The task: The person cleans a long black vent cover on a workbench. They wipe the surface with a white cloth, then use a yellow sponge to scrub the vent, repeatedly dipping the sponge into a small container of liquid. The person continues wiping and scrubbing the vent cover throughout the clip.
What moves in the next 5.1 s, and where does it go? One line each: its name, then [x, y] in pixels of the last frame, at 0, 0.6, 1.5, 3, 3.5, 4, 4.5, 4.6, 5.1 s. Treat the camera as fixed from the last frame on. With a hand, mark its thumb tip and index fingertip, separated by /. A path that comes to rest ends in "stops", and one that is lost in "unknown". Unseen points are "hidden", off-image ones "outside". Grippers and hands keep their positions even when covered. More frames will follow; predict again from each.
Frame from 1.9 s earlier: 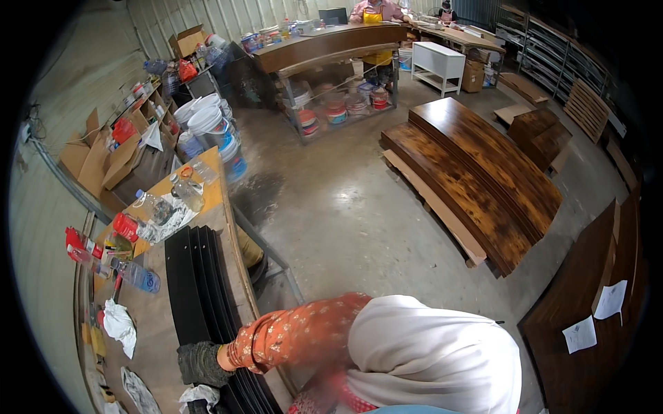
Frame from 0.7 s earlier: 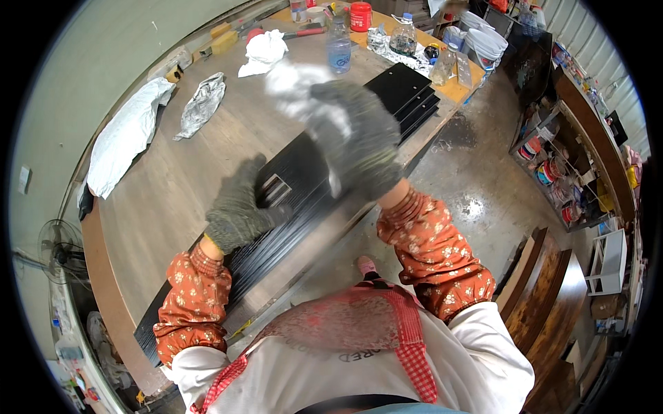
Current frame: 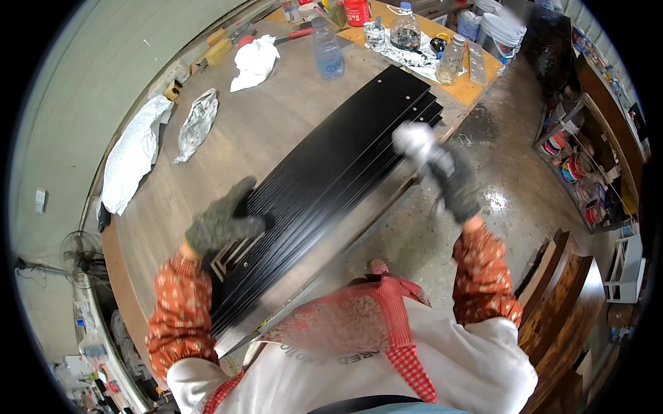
stack of long black panels: [290, 212] [321, 178] [336, 158] [335, 160] [331, 164] [286, 221] [229, 270] [228, 274] [222, 271]
stained white wiping cloth: [414, 142] [343, 208] [342, 217] [381, 82] [379, 62] [399, 50] [291, 146] [258, 164] [191, 252]
left hand: [267, 224]/[252, 176] [331, 158]/[331, 133] [329, 203]/[310, 134] [324, 209]/[316, 142] [315, 214]/[312, 145] [301, 211]/[282, 168] [205, 327]/[191, 336] [218, 329]/[208, 335] [241, 307]/[229, 314]
right hand: [429, 162]/[435, 147] [355, 206]/[359, 193] [357, 209]/[351, 202] [396, 86]/[408, 74] [395, 71]/[388, 50] [413, 50]/[404, 40] [282, 150]/[266, 143] [241, 173]/[234, 168] [199, 264]/[192, 268]

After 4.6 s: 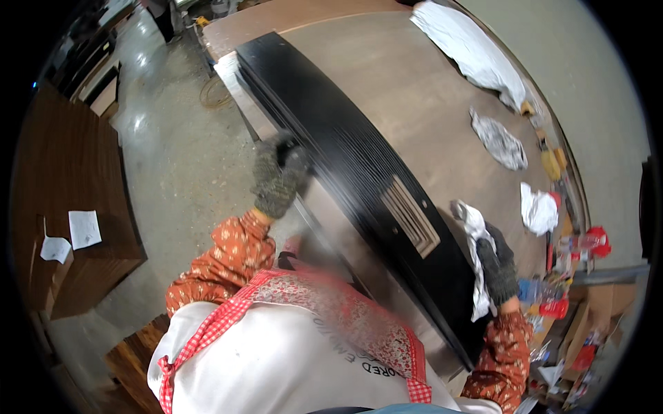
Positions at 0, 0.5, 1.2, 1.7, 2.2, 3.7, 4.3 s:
stack of long black panels: [378, 191] [380, 170] [409, 248] stops
stained white wiping cloth: [473, 243] [392, 124] [395, 122] [247, 55] [381, 96] [403, 127] [403, 127]
left hand: [304, 153]/[294, 133] [319, 175]/[308, 152] [310, 142]/[277, 116] [337, 161]/[290, 133] [310, 145]/[265, 112] [473, 206]/[498, 170] [492, 311]/[521, 298]
right hand: [480, 241]/[481, 224] [381, 138]/[374, 122] [383, 127]/[382, 105] [256, 54]/[261, 40] [391, 94]/[405, 67] [483, 282]/[508, 269] [447, 375]/[464, 378]

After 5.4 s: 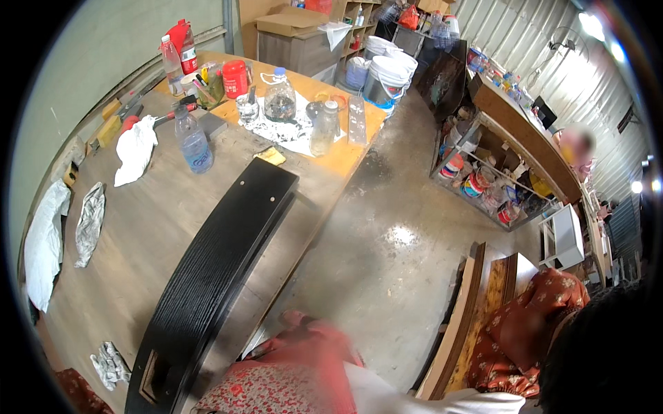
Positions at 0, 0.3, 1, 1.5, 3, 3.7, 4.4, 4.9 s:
stained white wiping cloth: [110, 364] [110, 364] [110, 364] [111, 361] outside [135, 350] [183, 280] [311, 180]
left hand: [139, 275]/[113, 241] [121, 291]/[93, 259] unknown
right hand: [324, 287]/[343, 252] [463, 237]/[498, 201] [211, 248]/[189, 222] [193, 280]/[178, 263] [174, 343]/[154, 343] [162, 339]/[145, 329] [196, 284]/[175, 261] [312, 156]/[320, 147]

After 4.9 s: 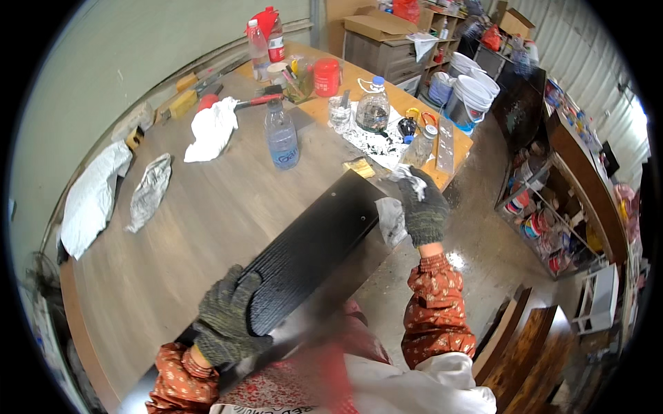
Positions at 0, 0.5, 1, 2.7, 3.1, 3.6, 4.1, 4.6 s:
stained white wiping cloth: [398, 205] [449, 136] [342, 111] [310, 158] stops
small flat dark scraper: [381, 213] [381, 213] [381, 213] [384, 216] [383, 208] [406, 211] [384, 197] [379, 209]
left hand: [265, 339]/[251, 278] [301, 305]/[271, 237] [303, 301]/[279, 229] [314, 290]/[287, 236] [323, 302]/[296, 246] outside/[358, 369] [324, 399]/[327, 350] [277, 322]/[262, 261]
right hand: [404, 181]/[411, 172] [457, 132]/[464, 119] [339, 97]/[337, 87] [386, 217]/[384, 211] [392, 218]/[389, 210] [406, 220]/[409, 213] [398, 212]/[395, 201] [383, 221]/[379, 209]

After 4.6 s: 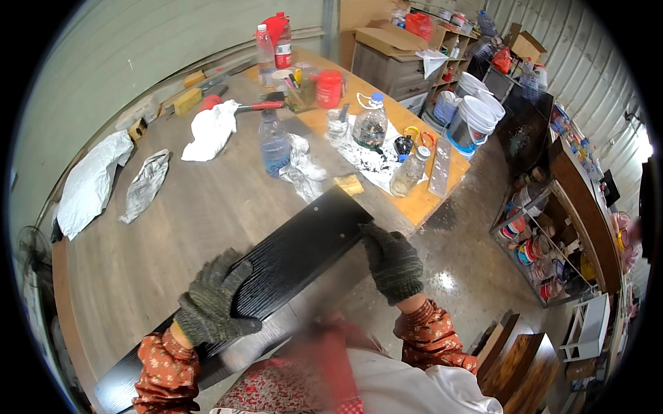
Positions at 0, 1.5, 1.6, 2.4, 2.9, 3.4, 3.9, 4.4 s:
small flat dark scraper: [365, 227] [321, 257] [322, 259] [367, 227] [368, 232] [366, 216] hidden hidden
left hand: [255, 326]/[245, 266] [261, 323]/[250, 265] [261, 323]/[250, 265] [260, 327]/[249, 266] [260, 328]/[249, 266] [260, 326]/[248, 266] [266, 316]/[253, 257] [254, 318]/[242, 257]
right hand: [368, 239]/[366, 227] [334, 274]/[328, 252] [335, 275]/[330, 251] [372, 243]/[375, 226] [370, 249]/[369, 227] [372, 222]/[373, 204] [346, 209]/[346, 204] [331, 210]/[333, 205]

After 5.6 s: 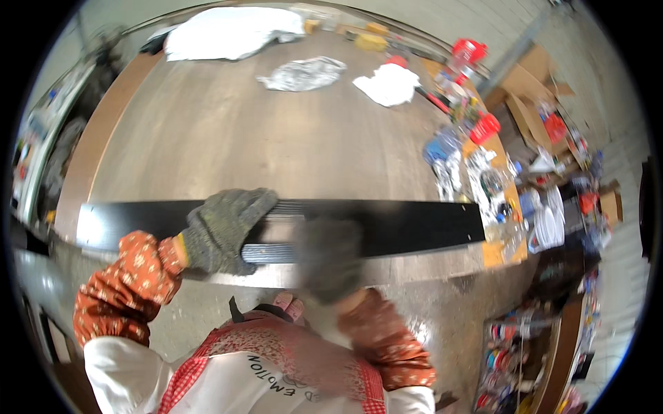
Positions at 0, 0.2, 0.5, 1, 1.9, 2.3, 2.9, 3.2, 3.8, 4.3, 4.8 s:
stained white wiping cloth: [448, 176] [448, 176] [448, 176] [448, 176] [448, 176] [448, 176] [448, 176] [448, 176] [452, 173] [468, 173] [443, 207]
clear bottle with white cap: [510, 236] [510, 236] [510, 236] [510, 236] [510, 236] [510, 236] [510, 236] [510, 236] [510, 236] [507, 220] [494, 210]
left hand: [249, 266]/[269, 196] [262, 257]/[274, 192] [262, 256]/[280, 190] [104, 252]/[103, 200] [102, 227]/[104, 208] [77, 218]/[82, 206] [213, 253]/[216, 217] [276, 200]/[286, 163] [442, 198]/[451, 183] [459, 173]/[468, 158] [436, 217]/[428, 192]
right hand: [348, 226]/[350, 216] [360, 228]/[358, 219] [317, 214]/[322, 205] [154, 222]/[155, 212] [134, 222]/[139, 220] [220, 224]/[227, 219] [427, 228]/[427, 223] [476, 252]/[480, 244] [486, 244]/[510, 246] [481, 226]/[499, 212] [483, 205]/[481, 178]

